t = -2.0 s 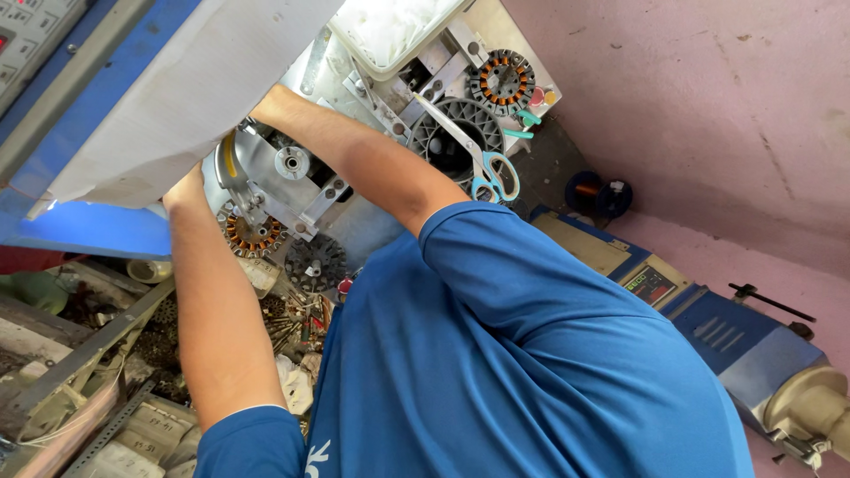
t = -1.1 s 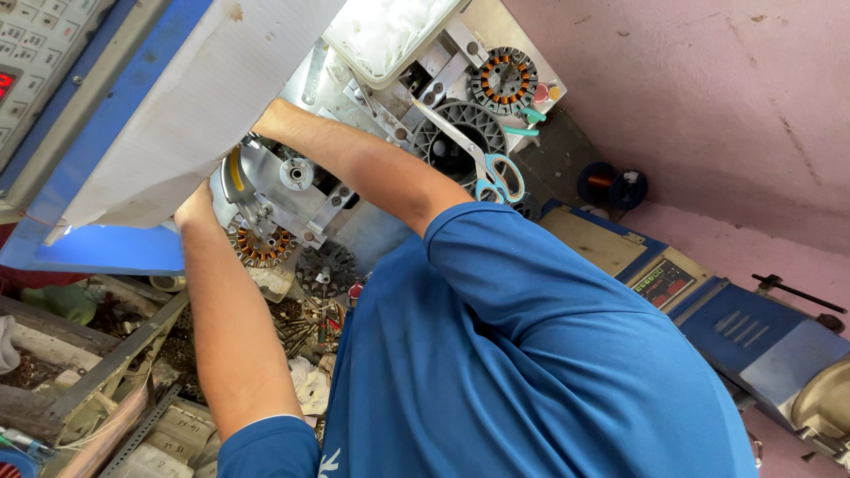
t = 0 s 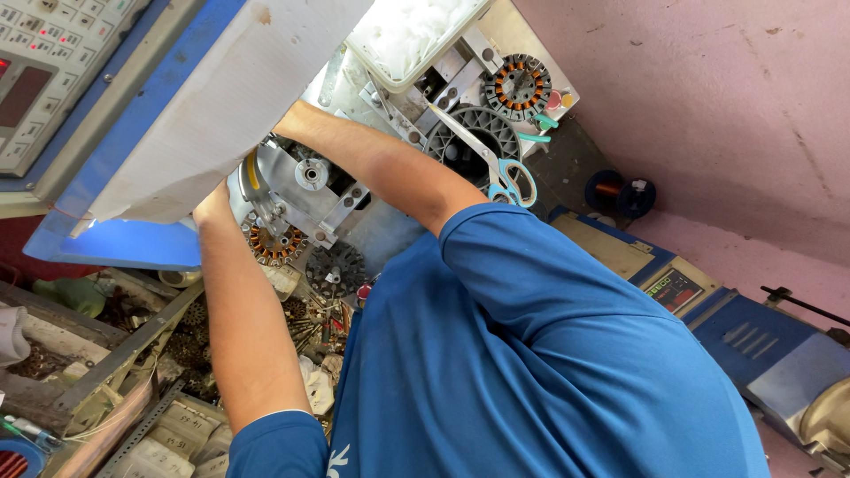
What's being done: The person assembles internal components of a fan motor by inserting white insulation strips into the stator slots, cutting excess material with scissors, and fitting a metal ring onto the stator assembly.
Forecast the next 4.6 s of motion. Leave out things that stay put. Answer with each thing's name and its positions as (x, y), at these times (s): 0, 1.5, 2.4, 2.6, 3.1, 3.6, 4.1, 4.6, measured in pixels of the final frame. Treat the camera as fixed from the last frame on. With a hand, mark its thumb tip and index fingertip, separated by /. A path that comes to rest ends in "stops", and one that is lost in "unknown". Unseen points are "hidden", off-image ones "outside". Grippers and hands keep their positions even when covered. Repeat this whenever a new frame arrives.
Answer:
left hand: (199, 168)/(192, 133) (208, 175)/(189, 173) (378, 253)/(376, 251) (378, 264)/(371, 254) (372, 271)/(354, 244) (369, 298)/(345, 279) (210, 156)/(201, 150) (231, 112)/(223, 105)
right hand: (231, 111)/(225, 100) (269, 138)/(271, 139) (385, 251)/(383, 249) (381, 251)/(379, 248) (371, 260)/(370, 253) (352, 226)/(358, 220) unknown

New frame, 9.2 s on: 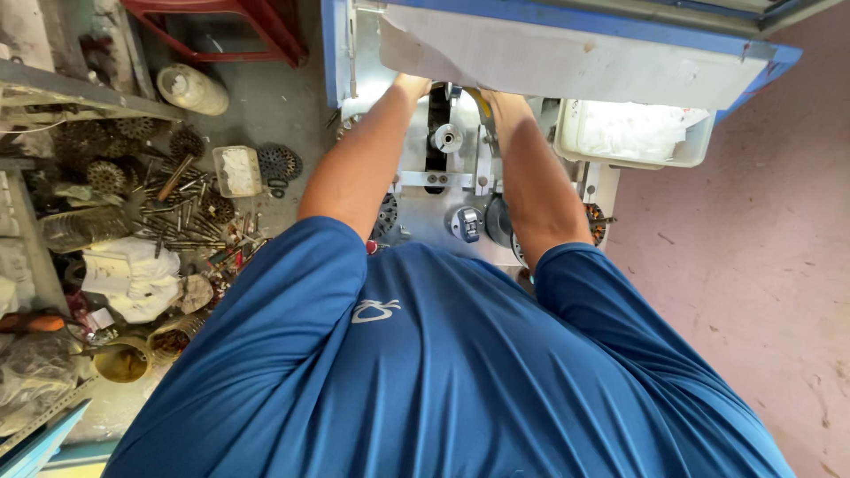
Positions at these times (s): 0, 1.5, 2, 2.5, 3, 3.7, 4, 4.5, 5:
round steel fixture with raised block: (453, 92) (455, 96) (453, 98) (465, 166) (477, 243) (481, 243) (487, 233) (491, 222) (509, 230)
thin metal hex key: hidden hidden hidden hidden hidden hidden (508, 266) (526, 250) (519, 248)
left hand: (450, 47)/(444, 32) (447, 44)/(437, 28) (447, 51)/(438, 35) (430, 140)/(415, 116) (499, 268)/(493, 256) (499, 229)/(492, 254) (501, 215)/(491, 241) (483, 221)/(470, 219) (513, 249)/(527, 214)

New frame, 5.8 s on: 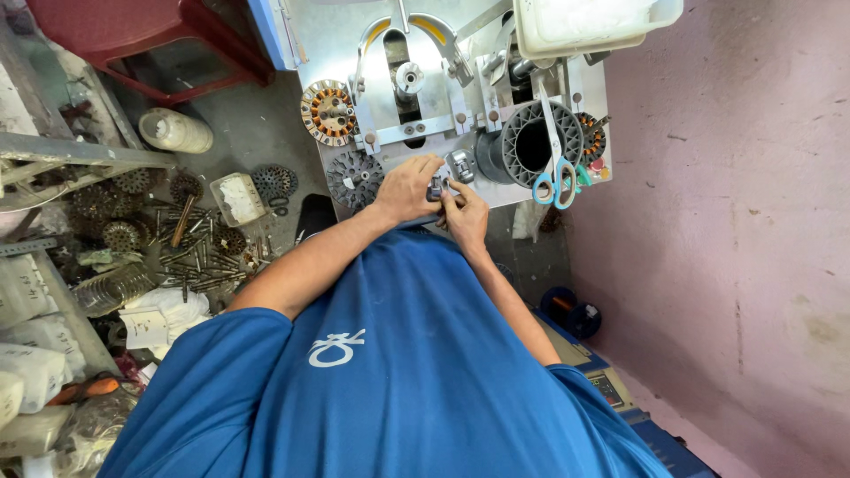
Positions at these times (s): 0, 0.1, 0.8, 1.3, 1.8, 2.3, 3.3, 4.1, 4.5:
thin metal hex key: (452, 194) (450, 194) (449, 196) (444, 190) (464, 180) (456, 211) hidden hidden (479, 195)
left hand: (442, 198)/(441, 164) (441, 198)/(438, 163) (438, 203)/(437, 171) (432, 207)/(441, 179) (427, 214)/(441, 178) (452, 192)/(443, 171) (438, 212)/(432, 169) (440, 221)/(441, 175) (441, 220)/(438, 179)
right hand: (443, 192)/(445, 181) (441, 193)/(442, 182) (441, 201)/(438, 188) (456, 201)/(443, 188) (466, 186)/(466, 175) (463, 210)/(458, 196) (451, 206)/(446, 193) (462, 201)/(452, 190) (473, 199)/(474, 195)

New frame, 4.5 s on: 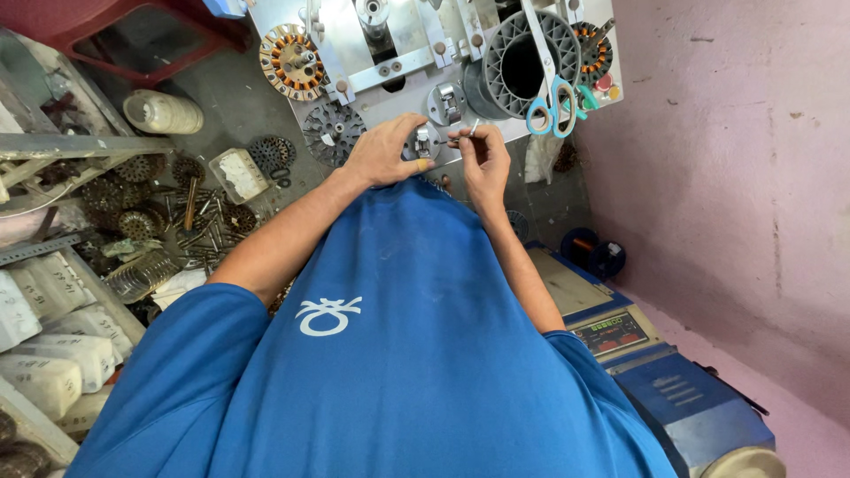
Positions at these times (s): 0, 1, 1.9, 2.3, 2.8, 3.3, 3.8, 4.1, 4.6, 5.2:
round steel fixture with raised block: (422, 142) (422, 135) (426, 135) (426, 138) (423, 139) (422, 139) (424, 147) (424, 148) (429, 143) (424, 125)
thin metal hex key: (470, 131) (439, 149) (447, 138) (447, 133) (436, 129) (435, 133) (438, 131) (442, 133) (459, 146) (458, 113)
left hand: (432, 166)/(425, 121) (429, 159)/(423, 117) (438, 159)/(423, 117) (438, 160)/(423, 118) (441, 158)/(422, 120) (437, 163)/(420, 122) (431, 172)/(428, 120) (424, 173)/(431, 131) (435, 159)/(424, 132) (434, 145)/(426, 104)
right hand: (464, 137)/(464, 133) (443, 161)/(433, 143) (459, 133)/(460, 126) (454, 133)/(452, 129) (444, 134)/(458, 110) (439, 137)/(442, 130) (434, 139)/(450, 124) (440, 134)/(435, 130) (465, 127)/(472, 127) (455, 116)/(462, 113)

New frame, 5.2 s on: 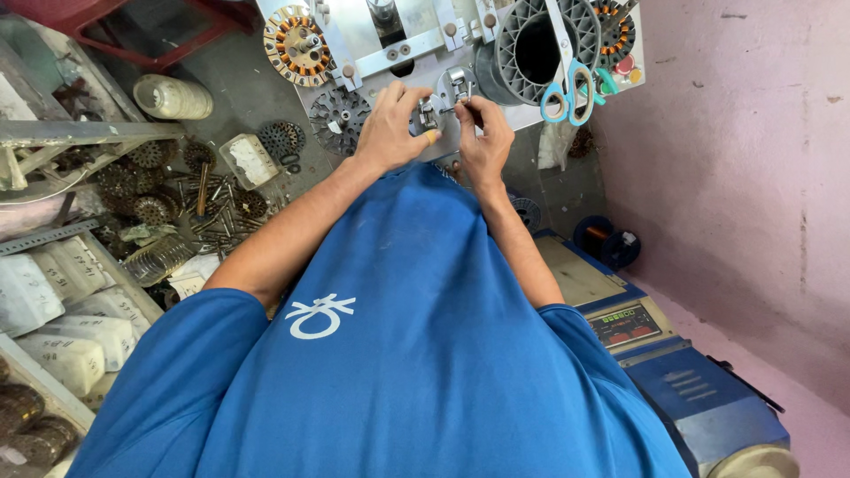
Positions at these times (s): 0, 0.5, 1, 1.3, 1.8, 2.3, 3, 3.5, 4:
thin metal hex key: (462, 101) (460, 106) (450, 108) (449, 110) (451, 106) (459, 110) (459, 114) (466, 118) (455, 122)
left hand: (438, 135)/(428, 92) (441, 134)/(429, 94) (438, 140)/(424, 100) (439, 140)/(423, 99) (439, 141)/(424, 101) (417, 145)/(400, 106) (413, 129)/(410, 119) (418, 134)/(408, 102) (416, 131)/(410, 122)
right hand: (459, 105)/(467, 100) (448, 113)/(449, 100) (445, 110)/(443, 106) (441, 119)/(458, 94) (451, 109)/(449, 96) (457, 114)/(460, 104) (450, 119)/(447, 115) (444, 126)/(455, 113) (441, 129)/(445, 118)

